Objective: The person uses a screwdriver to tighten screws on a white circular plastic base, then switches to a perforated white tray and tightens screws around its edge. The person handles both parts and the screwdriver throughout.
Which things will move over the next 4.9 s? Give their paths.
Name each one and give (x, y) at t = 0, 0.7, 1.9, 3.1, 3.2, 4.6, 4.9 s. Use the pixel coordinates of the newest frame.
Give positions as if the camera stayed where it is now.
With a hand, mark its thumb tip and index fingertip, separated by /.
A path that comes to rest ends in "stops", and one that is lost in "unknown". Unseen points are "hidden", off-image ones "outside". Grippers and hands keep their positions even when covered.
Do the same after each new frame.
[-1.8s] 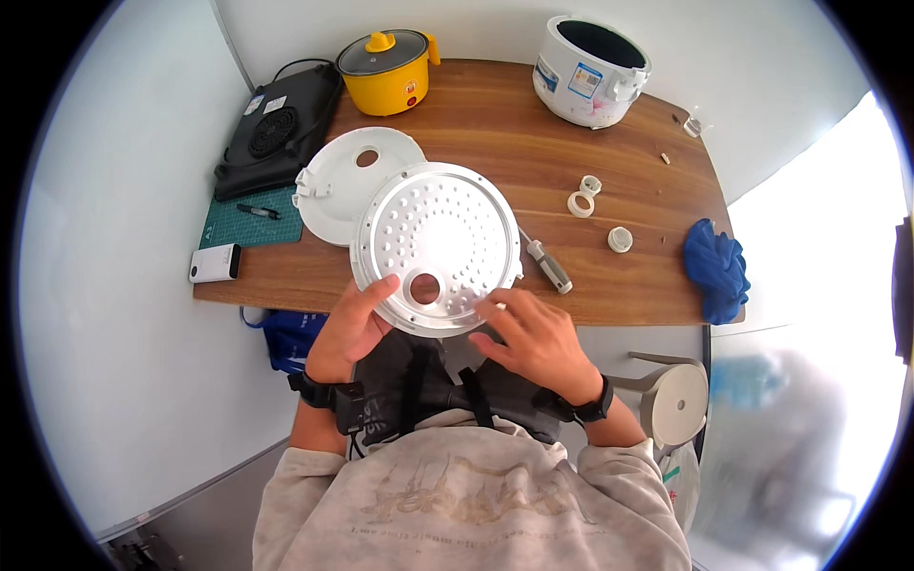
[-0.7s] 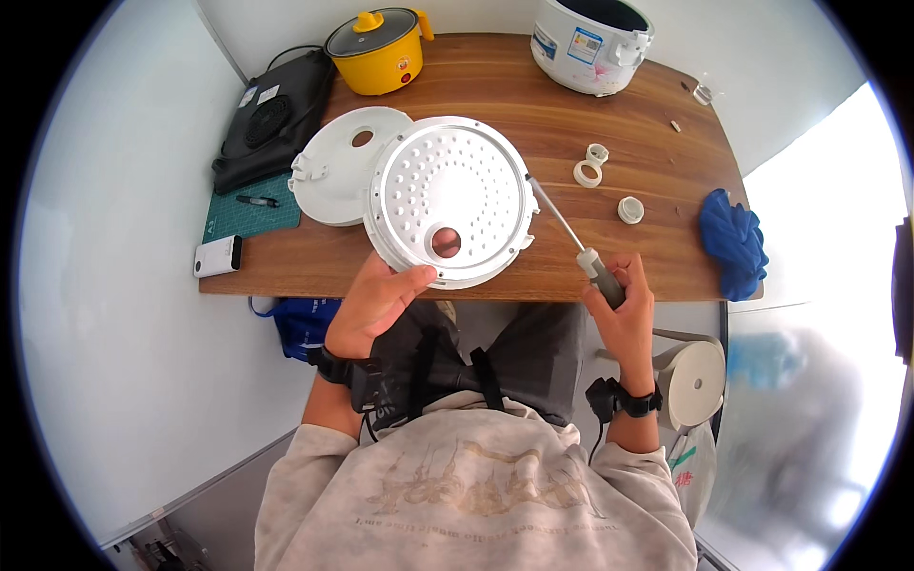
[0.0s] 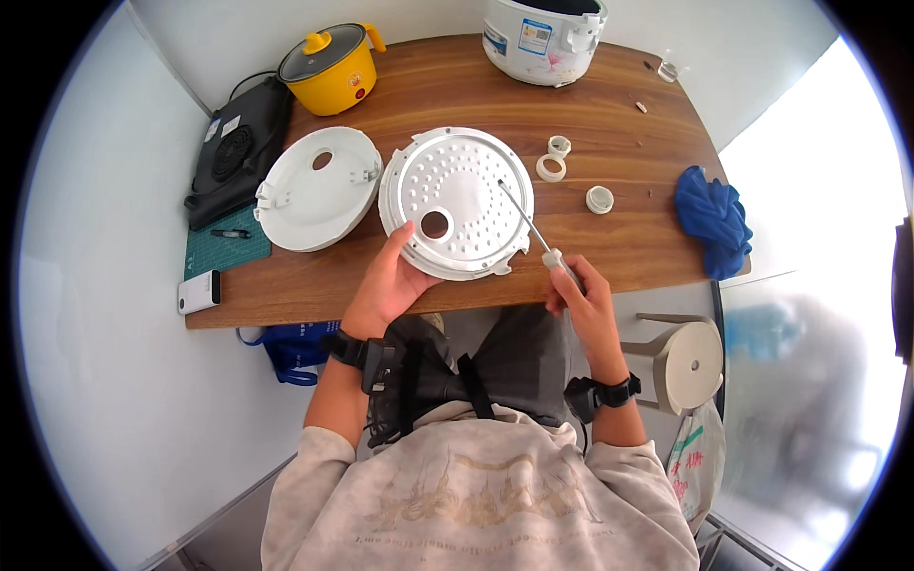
round perforated inner lid with white rim: (457, 203) (452, 184) (434, 131) (440, 129) (440, 129) (435, 137) (443, 135)
screwdriver with gray and white handle: (553, 258) (509, 243) (524, 250) (522, 251) (522, 251) (572, 199) (531, 231)
left hand: (411, 224)/(431, 211) (456, 233)/(451, 203) (446, 194)/(445, 165) (453, 196)/(450, 166) (453, 196)/(449, 167) (442, 180)/(439, 158) (446, 187)/(443, 161)
right hand: (554, 268)/(547, 273) (512, 251)/(506, 247) (530, 254)/(519, 252) (521, 265)/(527, 247) (522, 264)/(528, 245) (579, 225)/(587, 212) (545, 241)/(551, 232)

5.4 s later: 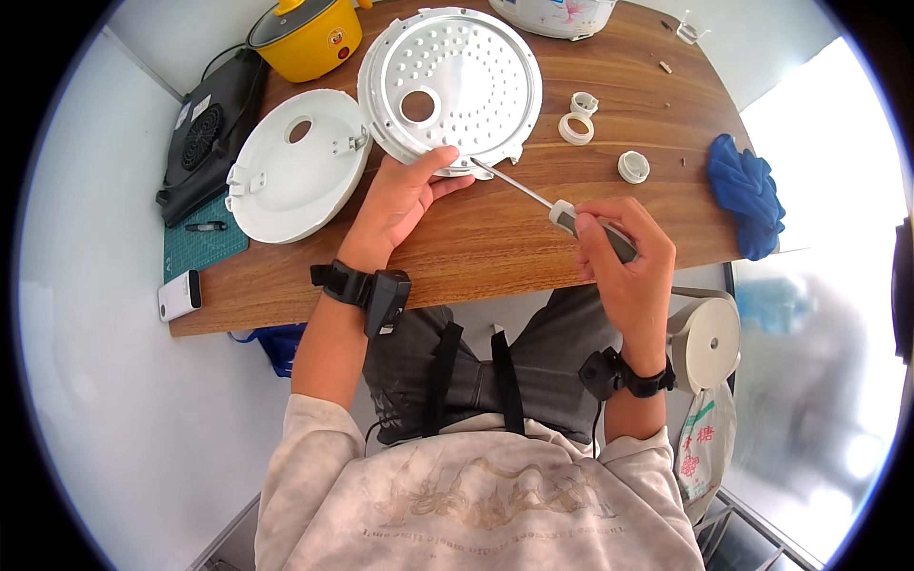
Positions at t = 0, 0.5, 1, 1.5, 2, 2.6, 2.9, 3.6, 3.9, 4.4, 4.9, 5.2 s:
screwdriver with gray and white handle: (563, 214) (558, 212) (554, 213) (551, 213) (551, 213) (554, 217) (555, 213) (561, 194) (549, 192) (546, 200) (547, 226) (549, 213)
right hand: (581, 224)/(581, 218) (577, 221)/(578, 217) (574, 218)/(578, 212) (568, 223)/(575, 211) (569, 217)/(572, 215) (567, 226)/(569, 219) (566, 227)/(572, 204) (568, 201)/(572, 185) (563, 208)/(559, 178) (563, 219)/(554, 185) (559, 222)/(548, 232) (553, 213)/(555, 211)

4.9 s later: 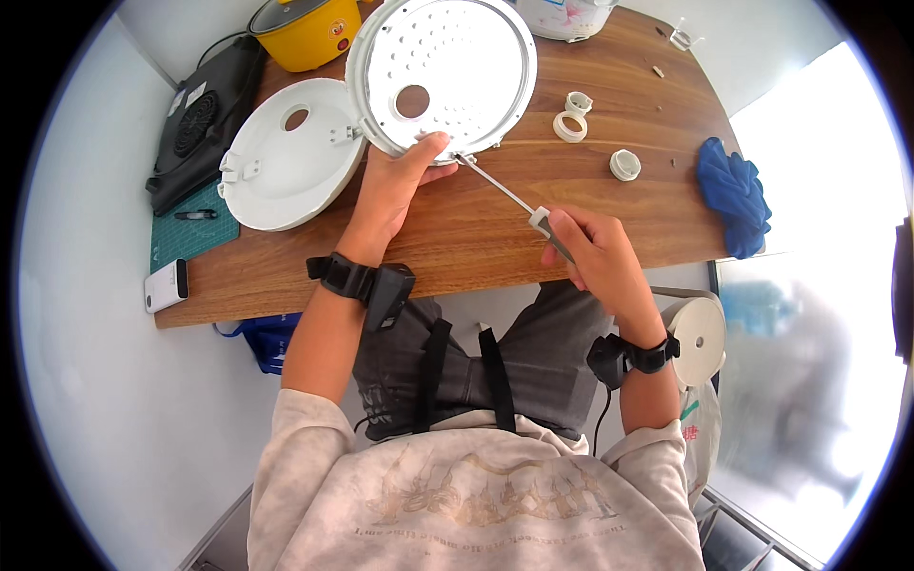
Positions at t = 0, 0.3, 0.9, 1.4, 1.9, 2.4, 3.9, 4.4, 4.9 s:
screwdriver with gray and white handle: (541, 220) (544, 206) (544, 194) (545, 230) (533, 230) (533, 230) (526, 206) (537, 202) (533, 231)
right hand: (554, 215)/(541, 226) (549, 206)/(550, 204) (561, 217)/(551, 183) (542, 237)/(542, 231) (535, 238)/(535, 222) (532, 240)/(534, 219) (542, 235)/(532, 204) (553, 226)/(542, 192) (539, 240)/(527, 228)

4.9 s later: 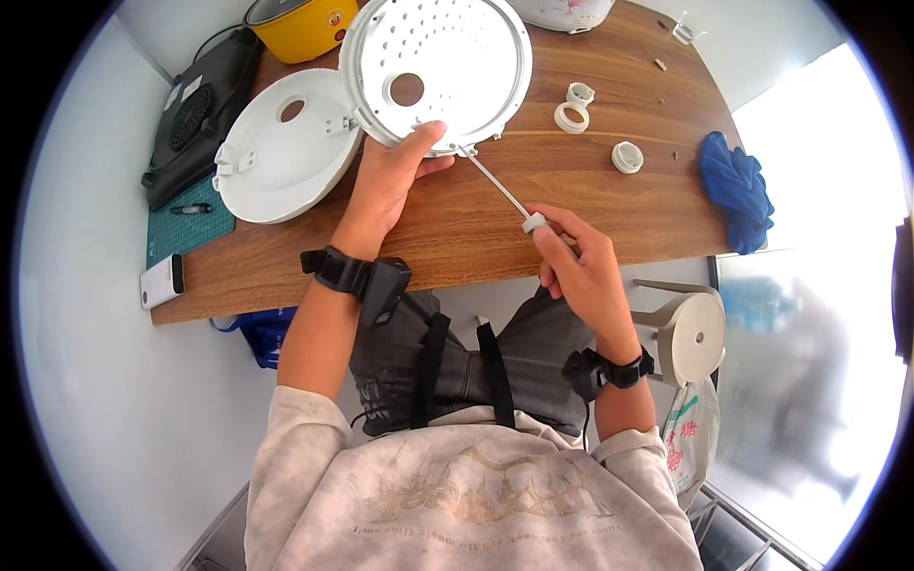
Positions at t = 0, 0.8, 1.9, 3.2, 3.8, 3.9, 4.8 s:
screwdriver with gray and white handle: (534, 223) (527, 228) (524, 227) (534, 185) (550, 220) (536, 224) (537, 221)
right hand: (541, 232)/(528, 220) (542, 224)/(519, 210) (538, 225)/(515, 212) (566, 220)/(534, 179) (548, 232)/(546, 214) (536, 235)/(536, 212) (533, 233)/(534, 210)

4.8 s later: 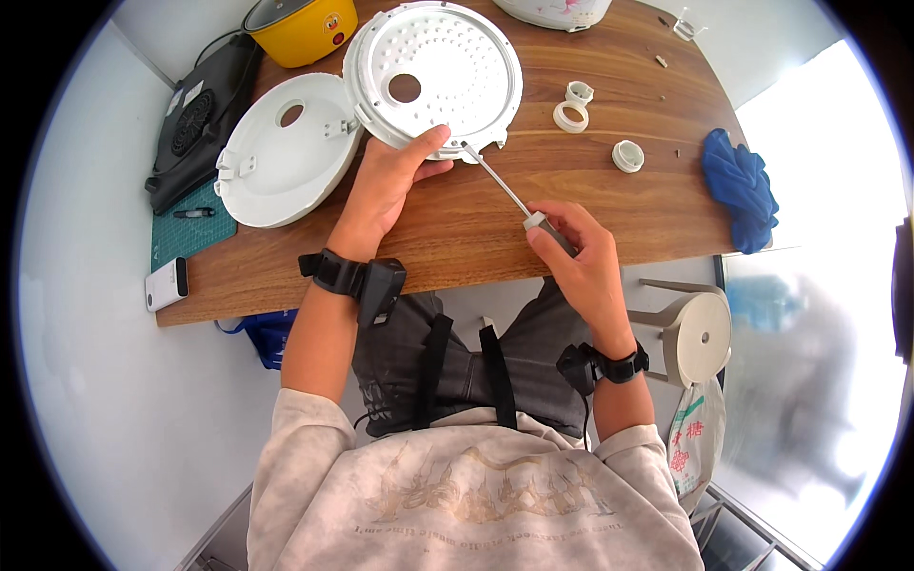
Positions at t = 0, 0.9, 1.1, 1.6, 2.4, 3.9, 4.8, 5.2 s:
round perforated inner lid with white rim: (433, 81) (436, 76) (437, 75) (445, 69) (432, 63) (442, 68) (450, 97) (452, 100)
screwdriver with gray and white handle: (536, 221) (533, 223) (533, 223) (521, 248) (524, 235) (552, 194) (526, 154) (506, 142)
left hand: (445, 127)/(433, 103) (448, 132)/(436, 105) (449, 133)/(437, 105) (457, 141)/(441, 108) (436, 124)/(431, 96) (441, 128)/(428, 101) (459, 146)/(458, 119) (453, 149)/(457, 123)
right hand: (531, 233)/(533, 210) (531, 234)/(530, 211) (531, 234)/(531, 210) (515, 258)/(523, 240) (524, 225)/(522, 231) (566, 215)/(554, 198) (507, 174)/(509, 156) (494, 157)/(491, 140)

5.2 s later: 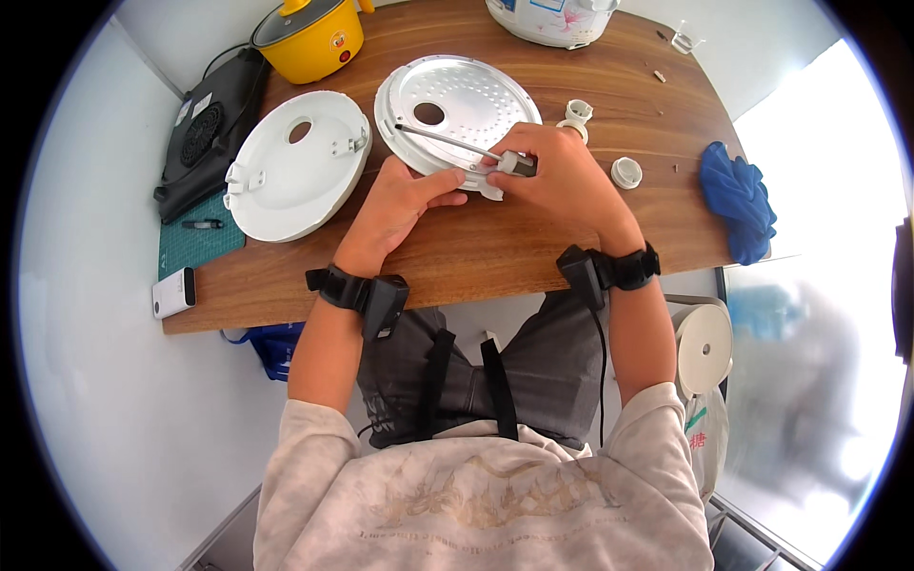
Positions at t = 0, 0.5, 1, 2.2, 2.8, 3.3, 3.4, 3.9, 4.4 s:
round perforated inner lid with white rim: (457, 121) (446, 112) (437, 53) (422, 74) (427, 74) (434, 72) (434, 70) (438, 80) (441, 82)
screwdriver with gray and white handle: (508, 163) (489, 137) (524, 92) (561, 83) (554, 87) (559, 92) (561, 94) (546, 99) (514, 99)
left hand: (457, 170)/(462, 143) (444, 156)/(446, 133) (443, 110)/(443, 87) (427, 122)/(434, 109) (428, 125)/(437, 111) (434, 135)/(438, 120) (437, 129)/(440, 118) (437, 115)/(439, 108) (437, 112)/(448, 114)
right hand: (497, 177)/(494, 160) (483, 157)/(479, 142) (522, 101)/(498, 84) (608, 53)/(593, 61) (592, 55)/(586, 72) (589, 54)/(594, 78) (591, 56)/(597, 78) (573, 63)/(583, 90) (520, 69)/(571, 77)

